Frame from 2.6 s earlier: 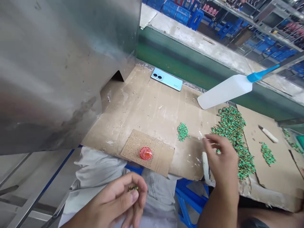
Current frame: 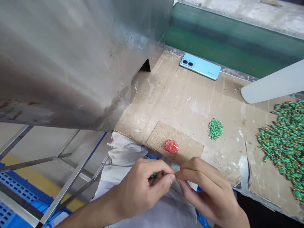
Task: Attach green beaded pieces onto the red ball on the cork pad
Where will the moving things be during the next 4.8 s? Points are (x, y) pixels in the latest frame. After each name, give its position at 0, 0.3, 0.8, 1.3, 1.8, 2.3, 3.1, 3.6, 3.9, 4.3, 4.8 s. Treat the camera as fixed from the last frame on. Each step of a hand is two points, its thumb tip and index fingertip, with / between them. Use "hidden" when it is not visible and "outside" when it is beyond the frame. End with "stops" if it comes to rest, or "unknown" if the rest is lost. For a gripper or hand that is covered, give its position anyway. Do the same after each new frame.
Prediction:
handful of green and gold beaded pieces: (154, 175) (151, 176) (142, 161) (141, 163) (149, 168) (147, 170) (146, 167) (144, 170) (145, 170) (146, 170) (146, 167)
tiny green pin piece: (179, 167) (177, 158) (175, 146) (180, 155) (185, 173) (187, 161) (184, 141) (187, 163) (178, 172) (184, 162) (183, 143)
left hand: (175, 177)/(174, 188) (173, 174)/(173, 183) (155, 162)/(156, 168) (157, 164)/(155, 171) (173, 171)/(171, 171) (170, 173)/(169, 173) (167, 169)/(169, 168) (172, 171)/(172, 170) (174, 174)/(174, 174) (171, 170)/(170, 172) (168, 170)/(166, 170)
right hand: (180, 178)/(176, 183) (180, 168)/(180, 176) (179, 150)/(177, 155) (182, 158)/(183, 165) (187, 174)/(187, 182) (187, 163)/(187, 166) (184, 143)/(183, 148) (187, 162)/(188, 168) (178, 170)/(180, 179) (184, 162)/(185, 166) (183, 145)/(182, 149)

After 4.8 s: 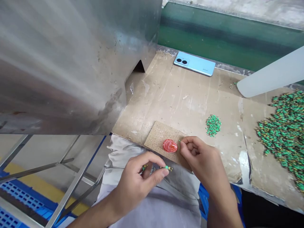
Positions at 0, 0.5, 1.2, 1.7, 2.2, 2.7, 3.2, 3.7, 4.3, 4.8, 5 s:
handful of green and gold beaded pieces: (143, 168) (142, 170) (139, 172) (145, 174) hidden hidden hidden hidden hidden (146, 176) (148, 175)
tiny green pin piece: (180, 141) (180, 140) (174, 171) (172, 176) (175, 185) (177, 189) hidden hidden hidden hidden hidden
green and gold beaded piece: (168, 168) (169, 169) (168, 172) (172, 179) (175, 188) (176, 190) (173, 183) (177, 187) (173, 181) (171, 180) (170, 179)
left hand: (166, 170)/(164, 170) (169, 170)/(169, 172) (173, 175)/(168, 172) (177, 182)/(172, 176) (181, 191)/(173, 188) (181, 191)/(174, 192) (177, 182)/(173, 185) (177, 189)/(176, 189) (174, 185)/(176, 181) (166, 183)/(173, 183) (167, 184)/(169, 183)
right hand: (181, 143)/(180, 147) (181, 142)/(181, 146) (175, 170)/(177, 178) (172, 175)/(177, 185) (174, 181)/(177, 193) (175, 182)/(176, 192) (172, 189)/(171, 188) (178, 189)/(176, 191) (179, 186)/(173, 191) (181, 187)/(173, 191) (182, 188)/(172, 188)

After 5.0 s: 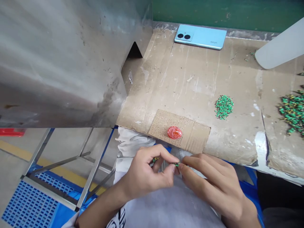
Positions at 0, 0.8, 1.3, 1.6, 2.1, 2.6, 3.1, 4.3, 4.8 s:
handful of green and gold beaded pieces: (154, 161) (155, 161) (165, 158) (173, 167) (166, 162) (166, 160) (171, 162) (159, 153) hidden
tiny green pin piece: hidden hidden hidden hidden hidden (228, 115) hidden (185, 143) (178, 134)
left hand: (173, 168)/(175, 168) (171, 166)/(172, 169) (174, 161)/(181, 165) (187, 172)/(182, 170) (183, 164)/(182, 172) (184, 161)/(182, 170) (191, 159)/(198, 168) (173, 153)/(176, 156) (155, 139)/(159, 138)
right hand: (189, 171)/(178, 172) (189, 175)/(177, 175) outside (240, 122)/(238, 120) (230, 116)/(227, 120) (229, 117)/(228, 116) (221, 139)/(218, 139) (187, 145)/(187, 152) (180, 135)/(179, 139)

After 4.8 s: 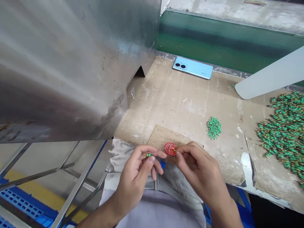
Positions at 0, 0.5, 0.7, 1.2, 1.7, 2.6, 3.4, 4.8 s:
tiny green pin piece: (175, 151) (185, 150) (184, 149) (182, 145) (181, 153) (180, 174) (183, 173) (175, 181)
green and gold beaded piece: (148, 155) (150, 165) (152, 165) (154, 159) (154, 158) (173, 175) (170, 173) (173, 181)
left hand: (154, 155)/(157, 155) (159, 162)/(160, 165) (161, 163)/(162, 164) (157, 159)/(161, 159) (158, 160)/(160, 158) (173, 176)/(170, 173) (173, 177)/(174, 169) (179, 179)/(177, 182)
right hand: (177, 152)/(176, 156) (189, 152)/(187, 158) (186, 151)/(186, 155) (183, 146)/(183, 151) (185, 144)/(184, 150) (182, 176)/(181, 180) (183, 176)/(182, 178) (175, 179)/(174, 188)

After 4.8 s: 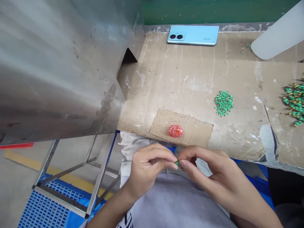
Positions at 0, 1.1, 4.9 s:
green and gold beaded piece: (177, 164) (180, 170) hidden
left hand: (183, 162)/(181, 165) (179, 172)/(186, 171) unknown
right hand: (179, 161)/(179, 170) (188, 174)/(180, 175) (215, 131)/(210, 131)

